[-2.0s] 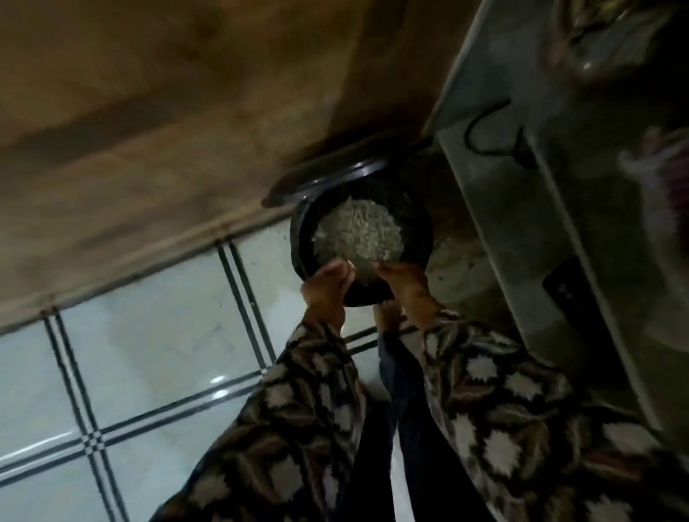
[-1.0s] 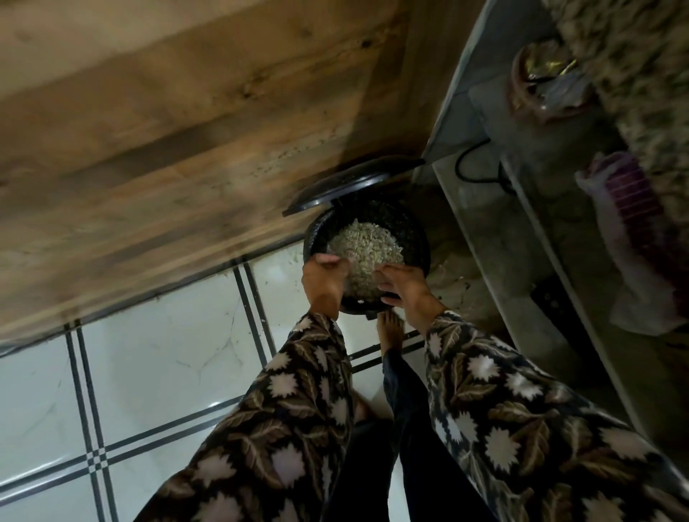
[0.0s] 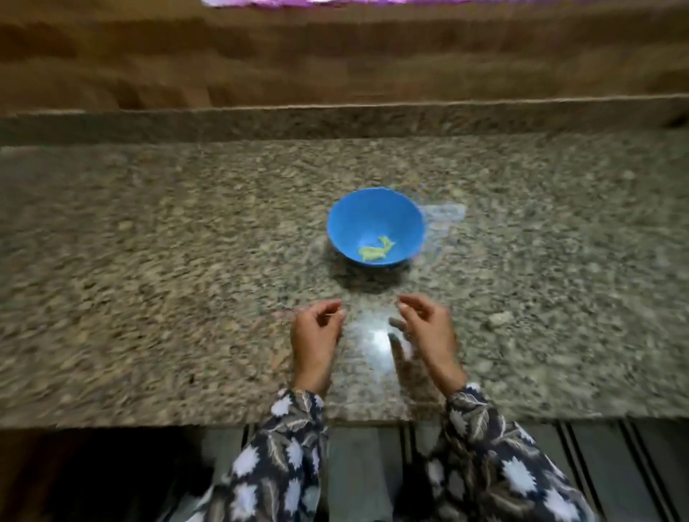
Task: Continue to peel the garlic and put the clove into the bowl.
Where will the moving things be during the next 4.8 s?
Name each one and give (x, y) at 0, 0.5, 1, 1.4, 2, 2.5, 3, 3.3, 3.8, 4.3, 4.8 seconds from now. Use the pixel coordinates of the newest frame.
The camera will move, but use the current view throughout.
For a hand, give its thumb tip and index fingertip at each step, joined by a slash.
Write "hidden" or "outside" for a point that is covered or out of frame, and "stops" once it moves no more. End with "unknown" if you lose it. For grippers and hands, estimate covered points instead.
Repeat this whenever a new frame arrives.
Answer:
partial garlic bulb: (500, 320) (510, 317) (474, 312) (443, 307) (433, 301) (447, 302) (446, 312) (441, 314) (439, 311) (433, 316) (440, 319)
left hand: (341, 312)/(339, 303) (394, 266)/(394, 260) (396, 245)/(395, 233) (432, 308)/(430, 297) (423, 301)/(422, 291) (440, 305)/(437, 296) (437, 317)/(436, 306) (434, 315)/(433, 305) (432, 307)/(436, 307) (425, 313)/(429, 312) (434, 311)/(438, 314)
right hand: (399, 308)/(395, 302) (483, 319)/(489, 308) (476, 312)/(475, 310) (442, 312)/(436, 307) (438, 304)/(434, 294) (446, 300)/(439, 295) (446, 306)/(436, 305) (443, 311)/(437, 302) stops

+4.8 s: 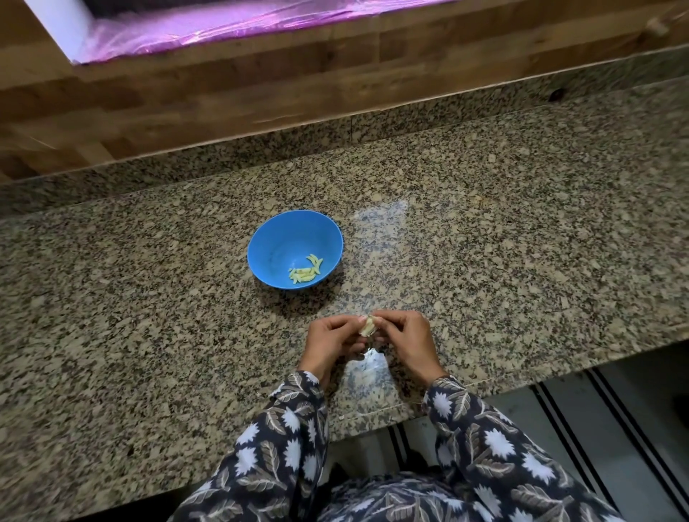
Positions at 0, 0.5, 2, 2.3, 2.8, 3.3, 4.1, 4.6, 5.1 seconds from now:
partial garlic bulb: (368, 327) (413, 308) (433, 292) stops
thin garlic clove: hidden hidden (353, 329) (354, 328) (354, 320) (360, 323) (309, 323) (314, 329) (344, 328)
left hand: (363, 321)/(368, 322) (369, 307)/(372, 308) (351, 323)/(352, 332) (349, 325)/(352, 337) (345, 309)/(352, 321) (360, 327)/(360, 309) (308, 324)/(306, 317) (333, 331)/(328, 326) (353, 337)/(351, 321)
right hand: (374, 319)/(371, 312) (418, 298)/(412, 299) (354, 328)/(353, 320) (356, 329)/(354, 317) (360, 317)/(354, 321) (363, 330)/(356, 333) (366, 332)/(362, 334) (363, 336)/(359, 339) (356, 338)/(352, 342)

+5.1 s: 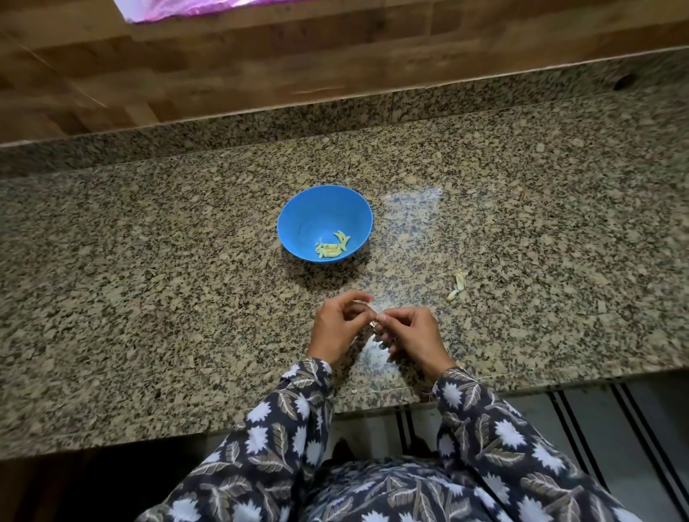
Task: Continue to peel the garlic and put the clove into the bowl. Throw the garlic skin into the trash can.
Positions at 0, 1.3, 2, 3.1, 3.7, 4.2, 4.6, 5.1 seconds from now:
bit of garlic skin: (378, 319) (382, 314) (384, 314) hidden hidden (307, 370) outside outside
left hand: (373, 315)/(373, 300) (373, 315)/(371, 305) (362, 300)/(373, 301) (359, 337)/(332, 304) (323, 378)/(336, 356) (278, 385)/(279, 378) outside outside
right hand: (377, 317)/(372, 321) (383, 314)/(375, 315) (388, 312)/(380, 313) (409, 311)/(401, 313) (382, 327)/(373, 332) (309, 364)/(302, 373) outside outside

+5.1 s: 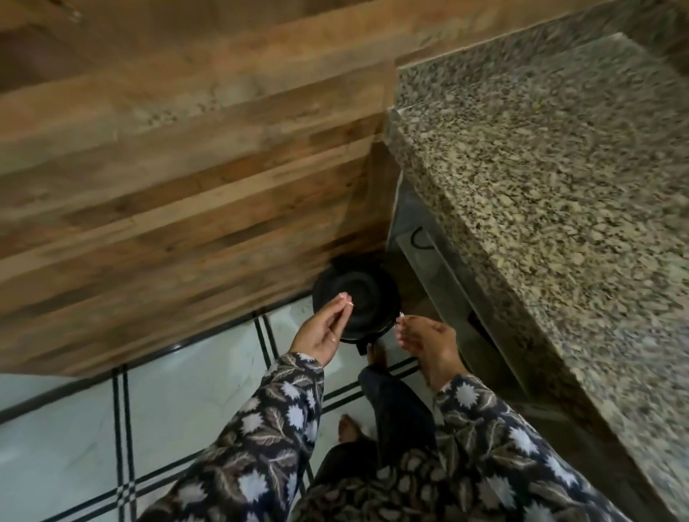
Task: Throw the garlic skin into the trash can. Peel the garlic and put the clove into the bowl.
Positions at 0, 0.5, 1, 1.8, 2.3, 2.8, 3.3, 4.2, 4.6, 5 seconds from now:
bit of garlic skin: (401, 316) (374, 319) hidden hidden hidden hidden hidden hidden hidden hidden
left hand: (344, 301)/(347, 296) (349, 330)/(354, 322) (344, 307)/(348, 300) (342, 304)/(342, 295) (430, 249)/(435, 252) outside outside outside outside outside
right hand: (406, 320)/(399, 322) (376, 323)/(373, 328) (363, 302)/(361, 301) (367, 280)/(353, 291) (456, 289)/(444, 285) outside outside outside outside outside

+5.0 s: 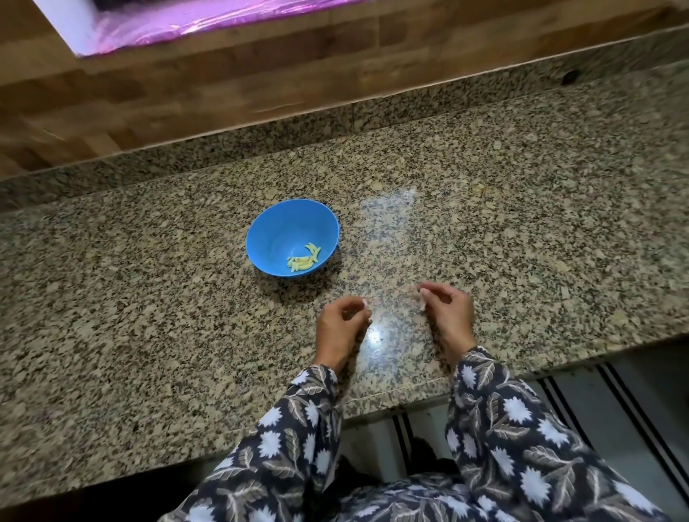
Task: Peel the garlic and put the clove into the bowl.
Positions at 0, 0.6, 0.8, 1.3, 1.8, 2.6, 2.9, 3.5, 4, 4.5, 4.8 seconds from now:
left hand: (369, 312)/(368, 304) (353, 315)/(353, 313) (349, 314)/(348, 310) (341, 310)/(343, 299) (342, 313)/(345, 331) (340, 320)/(345, 317) (341, 316)/(343, 320) (339, 324)/(340, 316) (336, 321)/(338, 319) (338, 322)/(348, 327) (338, 314)/(343, 326)
right hand: (424, 293)/(420, 286) (361, 328)/(364, 295) (362, 325)/(362, 298) (351, 315)/(344, 319) (350, 319)/(347, 314) (350, 316)/(348, 313) (350, 312)/(351, 309) (357, 319)/(355, 326) (346, 324)/(347, 317) (355, 320)/(351, 310) (361, 315)/(356, 305)

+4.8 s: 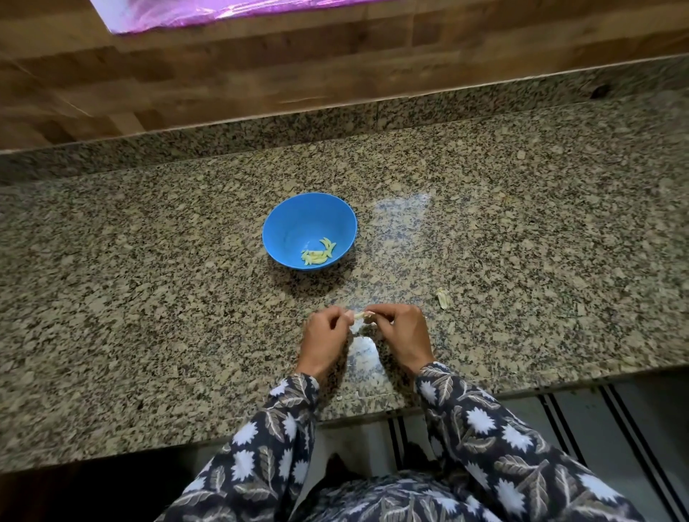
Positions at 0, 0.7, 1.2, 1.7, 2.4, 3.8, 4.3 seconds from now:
slender garlic clove: (360, 315) (363, 317) (361, 320) (346, 321) hidden (275, 320) (275, 320)
left hand: (349, 311)/(354, 323) (364, 319)/(364, 304) (362, 321)/(363, 316) (341, 321)/(346, 309) (362, 319)/(361, 302) (369, 392)/(371, 337) (358, 389)/(379, 367)
right hand: (372, 314)/(368, 304) (368, 320)/(368, 311) (366, 323)/(364, 313) (369, 316)/(368, 308) (366, 319)/(366, 312) (408, 320)/(407, 303) (405, 322)/(406, 306)

